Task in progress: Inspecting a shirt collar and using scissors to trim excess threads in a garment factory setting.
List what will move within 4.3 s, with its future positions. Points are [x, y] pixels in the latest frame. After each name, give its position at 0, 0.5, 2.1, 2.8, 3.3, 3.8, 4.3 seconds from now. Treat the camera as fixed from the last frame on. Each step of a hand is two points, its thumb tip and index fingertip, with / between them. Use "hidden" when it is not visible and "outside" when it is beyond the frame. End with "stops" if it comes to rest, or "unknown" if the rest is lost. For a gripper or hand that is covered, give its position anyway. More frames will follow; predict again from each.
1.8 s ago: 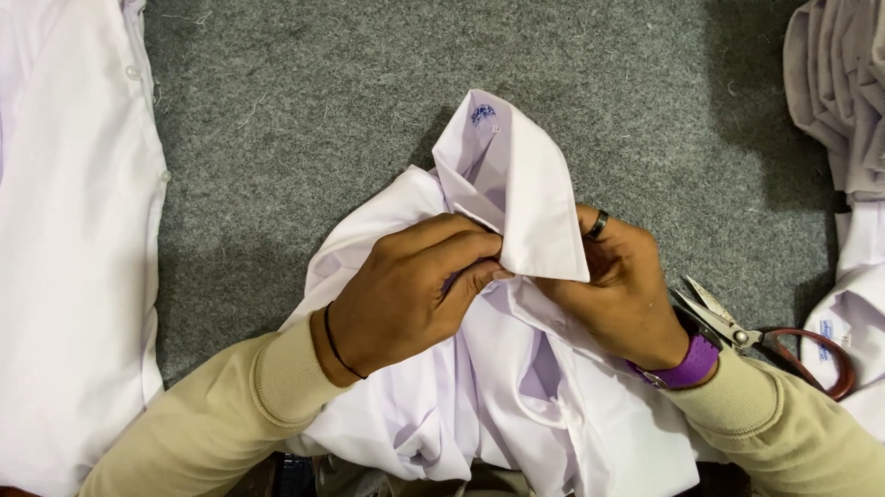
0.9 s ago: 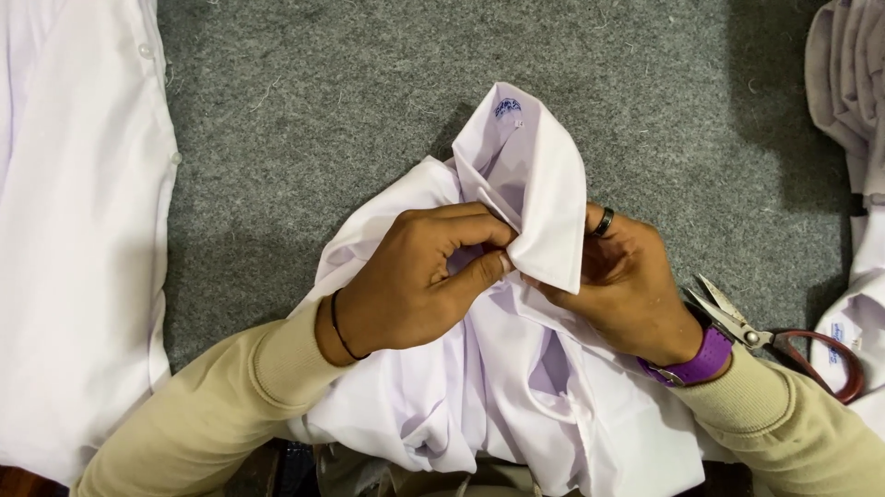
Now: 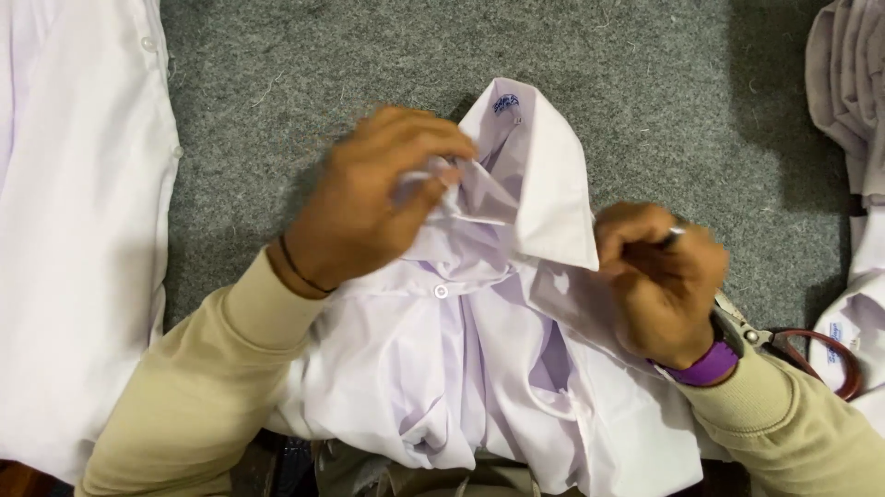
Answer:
white collared shirt: [498, 311] [504, 335] outside [521, 312] [520, 322] [529, 344] [525, 341]
left hand: [454, 174]/[465, 155] [514, 258]/[494, 238] outside [483, 117]/[456, 85] [492, 159]/[478, 132] [489, 185]/[460, 198] [477, 171]/[497, 148]
right hand: [619, 259]/[597, 256] [566, 258]/[539, 219] unknown

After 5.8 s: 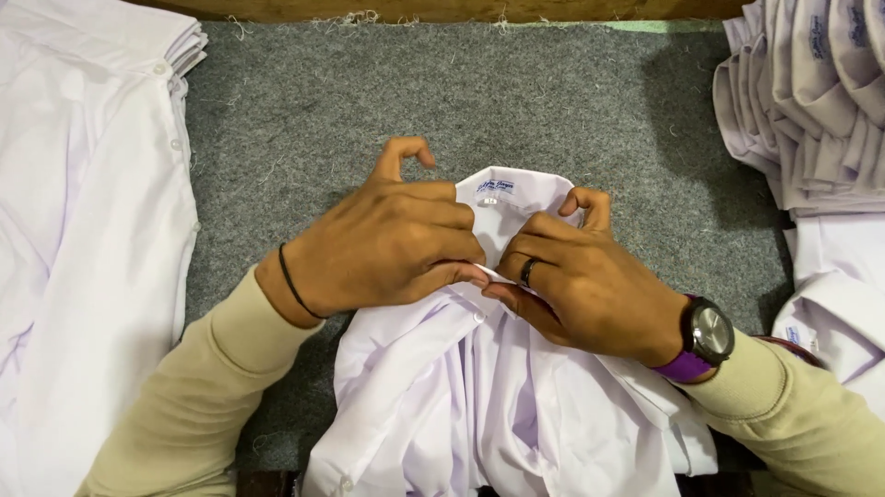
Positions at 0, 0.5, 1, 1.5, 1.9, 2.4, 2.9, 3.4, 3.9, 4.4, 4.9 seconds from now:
white collared shirt: [491, 359] [485, 362] [482, 362] [483, 359] [486, 357] [485, 356] [487, 359] [488, 370] [489, 374] [487, 383] [487, 382]
left hand: [487, 272]/[466, 263] [464, 246]/[430, 223] [445, 215]/[422, 180] [418, 206]/[404, 189] [417, 194]/[413, 185] [425, 212]/[413, 191] [430, 228]/[415, 201] [473, 271]/[473, 249] [479, 242]/[501, 216] [456, 265]/[487, 270] [477, 271]/[474, 270]
right hand: [484, 288]/[516, 290] [502, 308]/[537, 314] [511, 325]/[549, 334] [536, 323]/[540, 286] [557, 315]/[517, 273] [522, 305]/[560, 283] [541, 305]/[597, 316] [518, 284]/[520, 264] [514, 301]/[521, 280] [519, 307]/[507, 270] [522, 300]/[525, 272]

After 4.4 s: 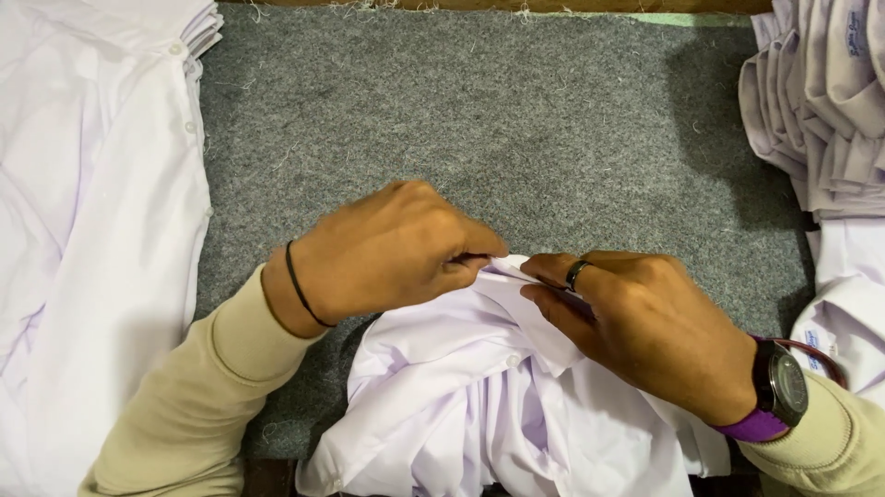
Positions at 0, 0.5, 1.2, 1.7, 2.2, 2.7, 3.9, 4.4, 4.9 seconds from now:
white collared shirt: [501, 380] [500, 379] [504, 385] [499, 378] [499, 371] [495, 365] [491, 360] stops
left hand: [472, 259]/[504, 265] [494, 266]/[490, 265] [467, 252]/[472, 234] [471, 251]/[477, 240] [487, 251]/[469, 240] [486, 248]/[502, 223] [479, 165]/[428, 185] [420, 108]/[378, 163] [536, 269]/[500, 234]
right hand: [535, 303]/[523, 266] [538, 296]/[541, 269] [544, 304]/[580, 308] [546, 301]/[580, 305] [537, 306]/[595, 303] [534, 314]/[600, 319] [516, 325]/[569, 295] [522, 286]/[587, 304] [510, 301]/[568, 315]

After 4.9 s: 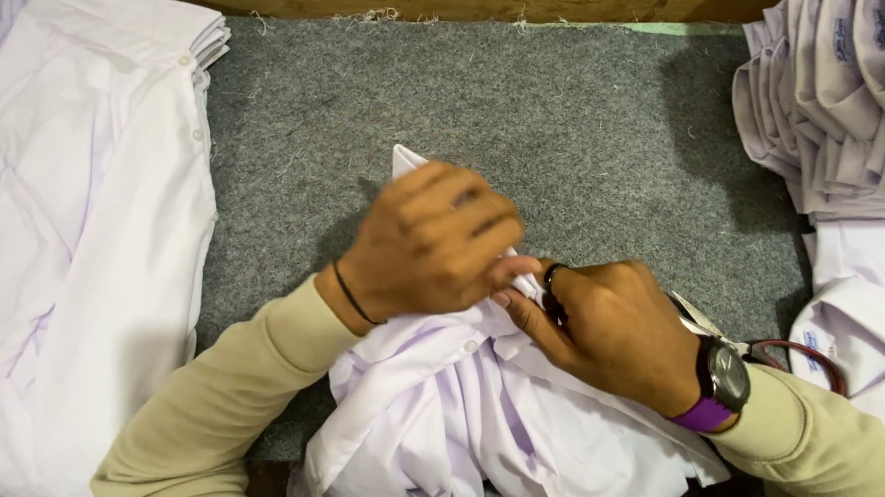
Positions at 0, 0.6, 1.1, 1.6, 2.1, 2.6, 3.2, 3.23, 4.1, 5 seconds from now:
white collared shirt: [484, 359] [458, 378] [464, 379] [458, 389] [463, 381] [462, 389] [479, 398] [479, 399] [494, 380] [499, 381]
left hand: [531, 268]/[497, 236] [434, 204]/[405, 221] [475, 277]/[440, 262] [370, 175]/[366, 199] [406, 144]/[432, 221] [396, 161]/[430, 225] [411, 188]/[471, 219] [411, 188]/[482, 210] [468, 243]/[481, 181] [485, 270]/[516, 205]
right hand: [509, 303]/[566, 317] [487, 365]/[537, 370] [488, 370]/[533, 373] [472, 452]/[530, 440] [470, 394]/[505, 341] [463, 365]/[431, 329] [476, 323]/[463, 274] [478, 317]/[471, 261] [512, 238]/[526, 233] [530, 265]/[523, 211]

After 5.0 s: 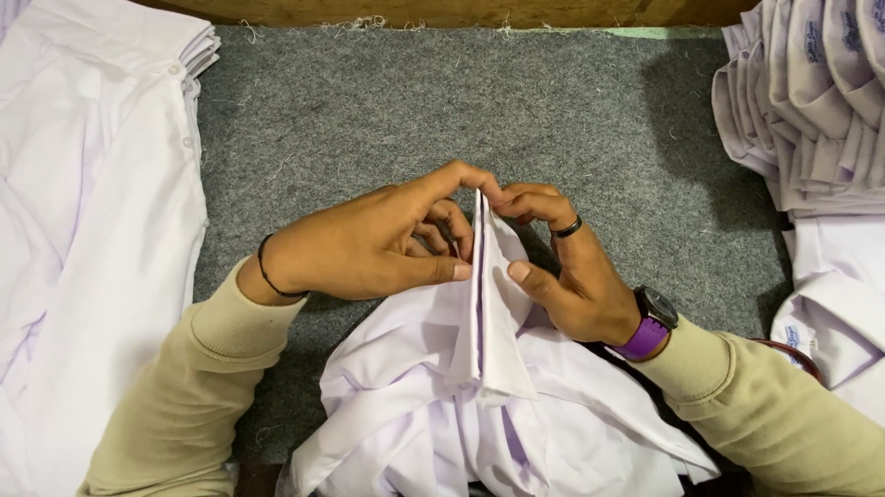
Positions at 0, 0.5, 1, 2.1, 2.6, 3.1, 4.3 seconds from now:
white collared shirt: [487, 380] [486, 381] [483, 376] [481, 365] stops
left hand: [471, 271]/[500, 207] [463, 292]/[483, 273] [436, 290]/[423, 264] [422, 259]/[357, 227] [426, 262]/[429, 262] [445, 256]/[425, 245] [408, 229]/[409, 211]
right hand: [515, 266]/[507, 214] [505, 286]/[486, 274] [527, 280]/[516, 256] [533, 279]/[539, 253] [531, 255]/[563, 238] [535, 253]/[563, 239] [541, 243]/[573, 225]

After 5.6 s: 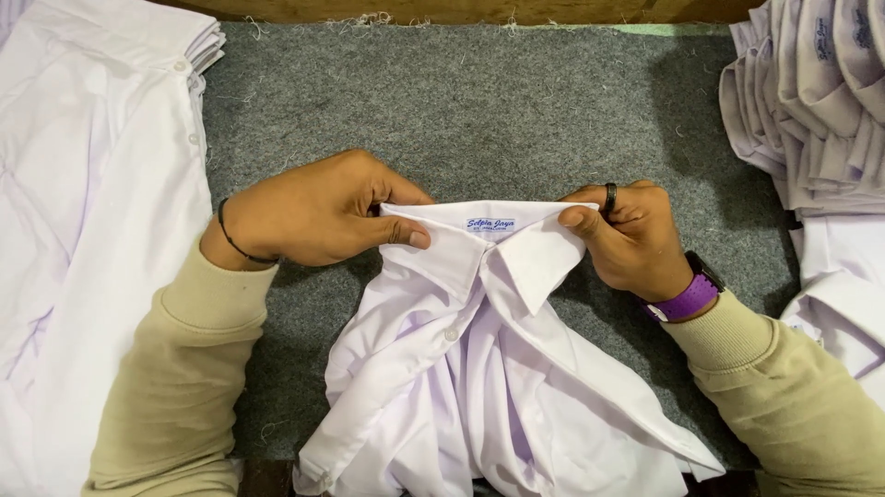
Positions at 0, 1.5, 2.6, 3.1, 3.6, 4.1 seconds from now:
white collared shirt: [487, 362] [490, 382] [515, 369] [481, 371] [475, 377] [485, 375]
left hand: [430, 243]/[448, 241] [466, 251]/[450, 268] [524, 377]/[503, 338] [472, 253]/[464, 253] [478, 222]/[455, 215] [494, 267]/[477, 254]
right hand: [565, 210]/[564, 227] [530, 272]/[520, 252] [515, 292]/[525, 253] [487, 378]/[500, 320] [476, 369]/[509, 359] [518, 362]/[514, 325]

